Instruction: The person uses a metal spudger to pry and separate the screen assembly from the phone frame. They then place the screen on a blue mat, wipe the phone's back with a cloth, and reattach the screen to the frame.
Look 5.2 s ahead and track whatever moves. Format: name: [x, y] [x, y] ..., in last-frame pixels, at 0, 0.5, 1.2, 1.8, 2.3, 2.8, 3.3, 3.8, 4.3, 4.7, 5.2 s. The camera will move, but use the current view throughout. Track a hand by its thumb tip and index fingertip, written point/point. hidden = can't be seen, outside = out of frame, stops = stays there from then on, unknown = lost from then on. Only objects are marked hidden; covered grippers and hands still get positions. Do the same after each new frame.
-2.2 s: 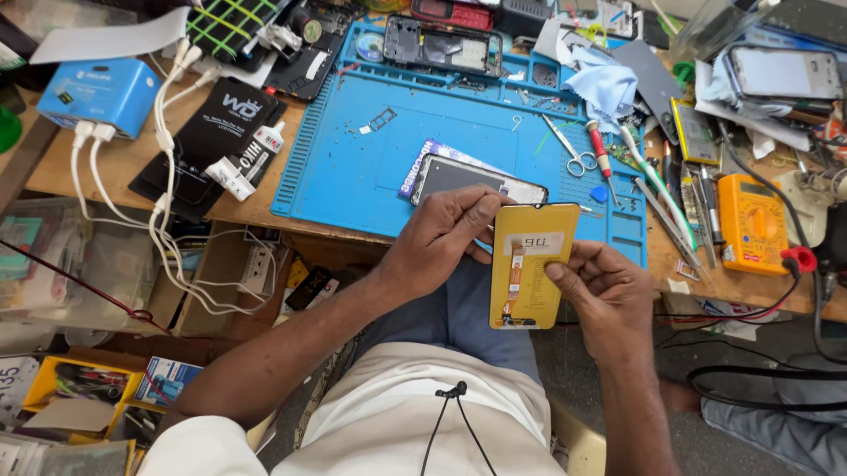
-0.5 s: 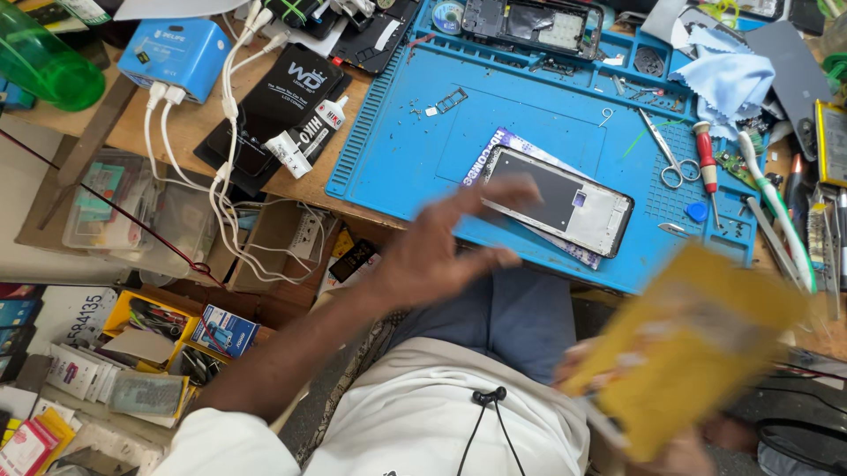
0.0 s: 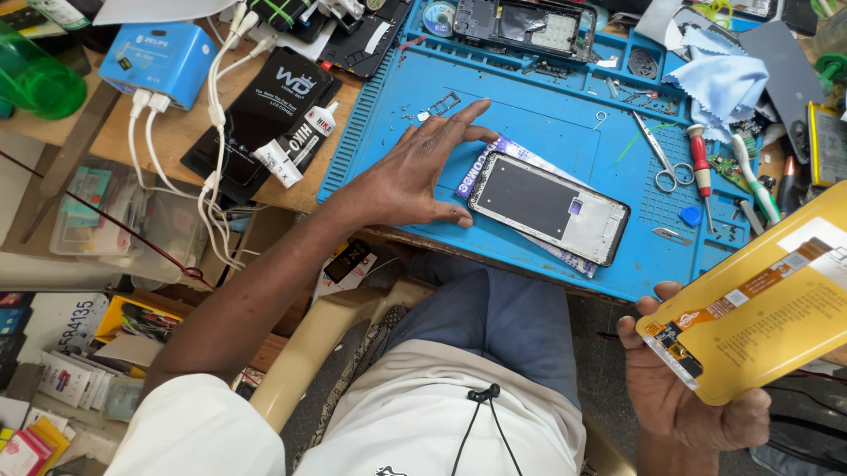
phone screen panel with yellow backing: [761, 301] [744, 342] [734, 287] [630, 230] [582, 201] [585, 209] [589, 196] [582, 186] [592, 176] stops
phone frame: [548, 208] [544, 204] [511, 202] [507, 163] [500, 162] [500, 164] [520, 171] [540, 181] [550, 177] [555, 179] [557, 176]
left hand: [466, 238]/[482, 101] [466, 220]/[485, 88] [454, 218]/[474, 90] [472, 187]/[471, 61] [471, 171]/[460, 52] [478, 168]/[468, 48] [499, 169]/[491, 51] [523, 180]/[518, 62] [528, 173]/[530, 100] [529, 167]/[530, 106] [535, 157]/[534, 107]
right hand: [762, 395]/[721, 297] [725, 408]/[698, 315] [727, 339]/[708, 265] [605, 285]/[667, 197] [586, 289]/[641, 189] [590, 291]/[644, 187] [592, 283]/[647, 182] [588, 279]/[622, 185] [589, 271]/[624, 182] [592, 267]/[620, 185] [591, 263]/[612, 185]

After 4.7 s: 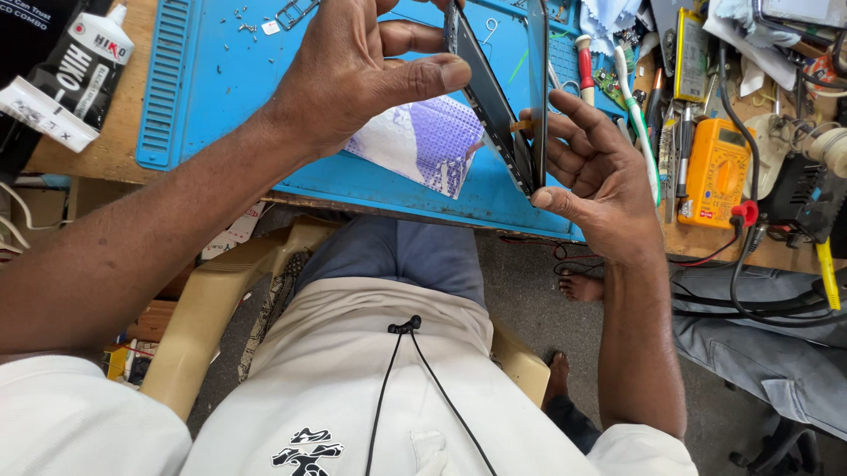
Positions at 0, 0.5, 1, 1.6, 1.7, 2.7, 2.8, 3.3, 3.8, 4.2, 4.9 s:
phone screen panel with yellow backing: [539, 93] [535, 88] [509, 87] [535, 70] [544, 52] [522, 127] [523, 120] [502, 51] outside [539, 47] [540, 52]
phone frame: [492, 100] [495, 94] [494, 93] [522, 76] [534, 58] [522, 127] [523, 120] [502, 51] outside [539, 47] [548, 39]
left hand: [455, 83]/outside [463, 67]/outside [481, 68]/outside [475, 21]/outside outside [503, 57]/outside [502, 52]/outside outside [456, 114]/[451, 98] [456, 130]/[453, 110] [507, 21]/outside
right hand: [532, 201]/[557, 93] [532, 198]/[548, 94] [520, 202]/[535, 110] [513, 179]/[579, 95] [516, 165]/[596, 86] [561, 81]/[587, 48] [561, 77]/[594, 39] [519, 152]/[524, 118] [522, 125]/[534, 92] [550, 102]/[566, 64] [586, 56]/[623, 22]

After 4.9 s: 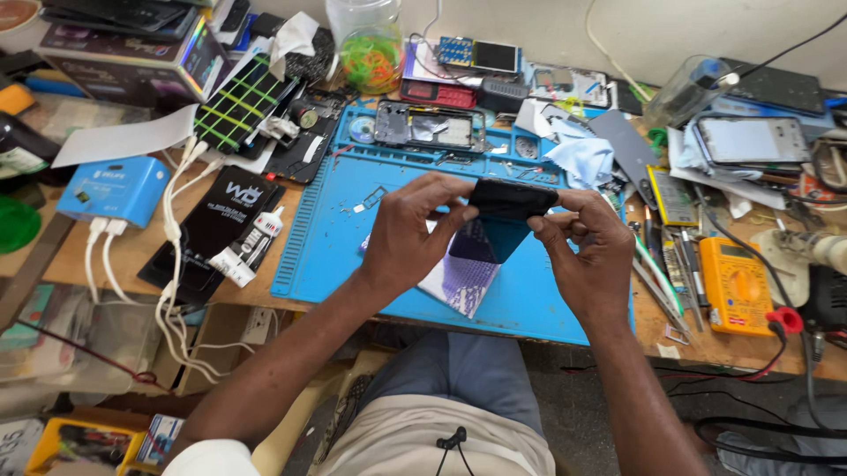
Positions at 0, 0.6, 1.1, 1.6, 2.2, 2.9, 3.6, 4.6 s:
phone screen panel with yellow backing: [500, 222] [492, 226] [483, 226] [437, 222] hidden hidden hidden hidden
phone frame: [503, 216] [495, 219] [483, 222] [445, 220] [465, 236] [468, 270] [471, 268] [475, 264]
purple and white bubble sleeve: [450, 271] [450, 271] [450, 271] [450, 271] [433, 265] [469, 272] [479, 275] [479, 275]
left hand: [474, 210]/[477, 188] [482, 201]/[484, 179] [467, 184]/[465, 170] [385, 176]/[390, 163] [390, 276]/[382, 243] [429, 306]/[432, 255] [437, 310]/[436, 254] [433, 297]/[439, 251]
right hand: [532, 220]/[547, 202] [520, 208]/[531, 186] [511, 213]/[532, 184] [476, 295]/[491, 185] [492, 297]/[514, 196] [493, 317]/[512, 239] [497, 331]/[521, 273] [562, 307]/[568, 292]

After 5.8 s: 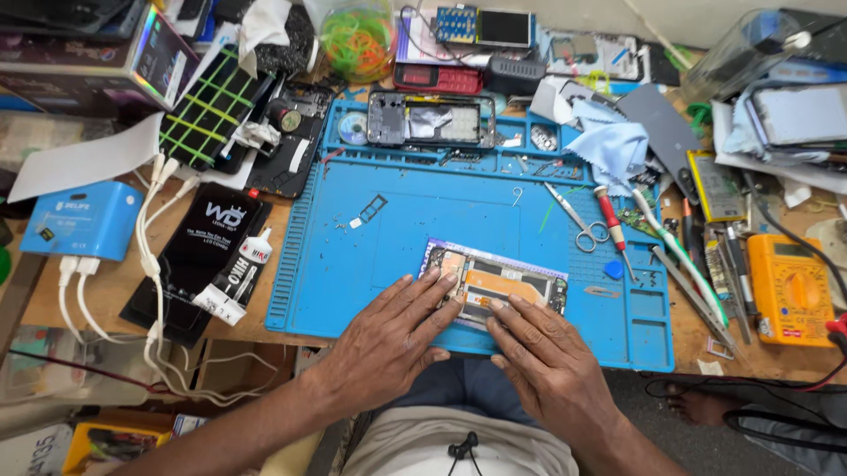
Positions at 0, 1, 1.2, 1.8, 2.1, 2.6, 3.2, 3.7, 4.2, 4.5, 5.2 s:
phone screen panel with yellow backing: hidden hidden hidden hidden hidden [481, 303] [484, 250] [475, 296] [377, 264] [306, 260] [332, 281]
phone frame: [498, 291] [499, 300] [501, 296] [475, 312] [483, 316] [472, 306] [491, 259] [481, 304] [378, 273] [311, 268] [339, 291]
left hand: [448, 360]/[460, 296] [440, 350]/[454, 294] [441, 344]/[454, 293] [444, 332]/[449, 262] [442, 335]/[450, 272] [446, 313]/[443, 261] [445, 298]/[429, 233] [453, 312]/[459, 273] [344, 277]/[342, 245] [294, 288]/[282, 248] [308, 303]/[338, 239]
right hand: [494, 360]/[491, 320] [483, 358]/[490, 300] [472, 363]/[486, 291] [501, 340]/[501, 274] [508, 345]/[511, 280] [516, 331]/[496, 294] [511, 279]/[502, 270] [528, 305]/[516, 285] [588, 126]/[589, 117] [765, 112]/[765, 112] outside

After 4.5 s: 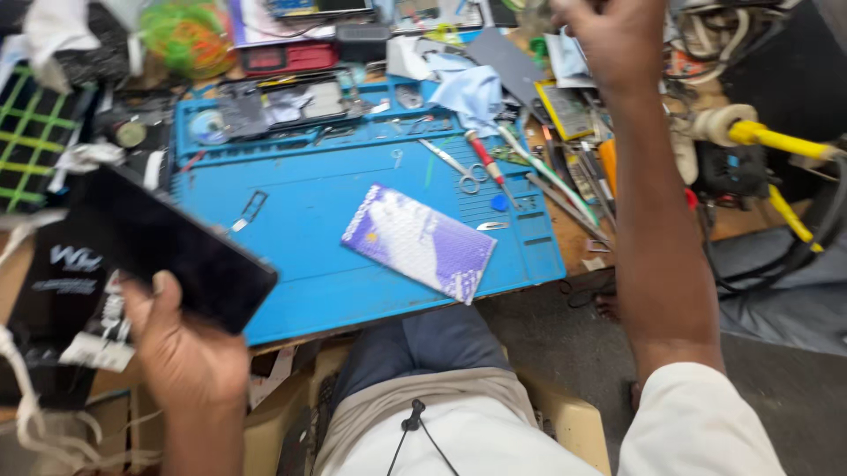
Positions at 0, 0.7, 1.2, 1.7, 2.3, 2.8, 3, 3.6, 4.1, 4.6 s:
phone screen panel with yellow backing: [175, 249] [204, 257] [216, 260] [320, 232] [190, 296] [228, 259] [245, 242] [324, 232] [354, 237] [341, 233]
phone frame: [175, 249] [204, 257] [216, 260] [320, 232] [190, 296] [228, 259] [245, 242] [324, 232] [354, 237] [341, 233]
small crumpled white cloth: [87, 159] [87, 159] [87, 159] [87, 159] [64, 194] [209, 46] [364, 174] [360, 200] [365, 153] [354, 162]
left hand: [166, 277]/[145, 244] [176, 280]/[201, 217] [181, 277]/[178, 230] [283, 241]/[296, 193] [162, 321]/[154, 257] [230, 263]/[193, 233] [249, 247]/[216, 215] [349, 247]/[309, 211] [371, 244]/[323, 197] [362, 246]/[330, 208]
right hand: [562, 7]/[562, 7] [633, 39]/[629, 24] [431, 81]/[429, 66] unknown

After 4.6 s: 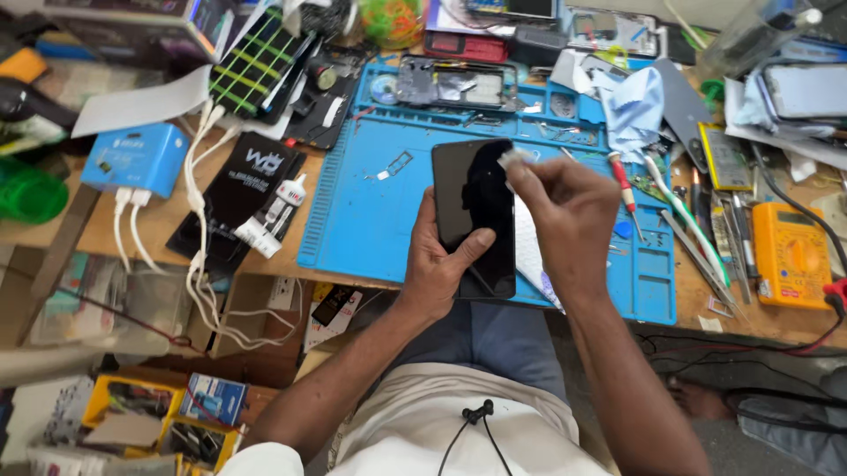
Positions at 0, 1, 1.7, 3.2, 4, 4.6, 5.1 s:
phone screen panel with yellow backing: [474, 218] [411, 173] [420, 179] [474, 229] [496, 261] [499, 263] [494, 268]
phone frame: [474, 218] [411, 173] [420, 179] [474, 229] [496, 261] [499, 263] [494, 268]
small crumpled white cloth: [513, 160] [512, 233] [440, 250] [540, 105] [508, 113] [518, 181] [507, 195]
left hand: [490, 235]/[471, 194] [400, 174]/[414, 146] [368, 178]/[425, 155] [445, 220]/[491, 183] [476, 244]/[521, 209] [483, 243]/[518, 206] [475, 250]/[506, 207]
right hand: [513, 180]/[516, 190] [510, 245]/[516, 237] [450, 259]/[452, 249] [536, 123]/[540, 110] [521, 121]/[511, 116] [516, 191]/[517, 177] [523, 199]/[513, 190]

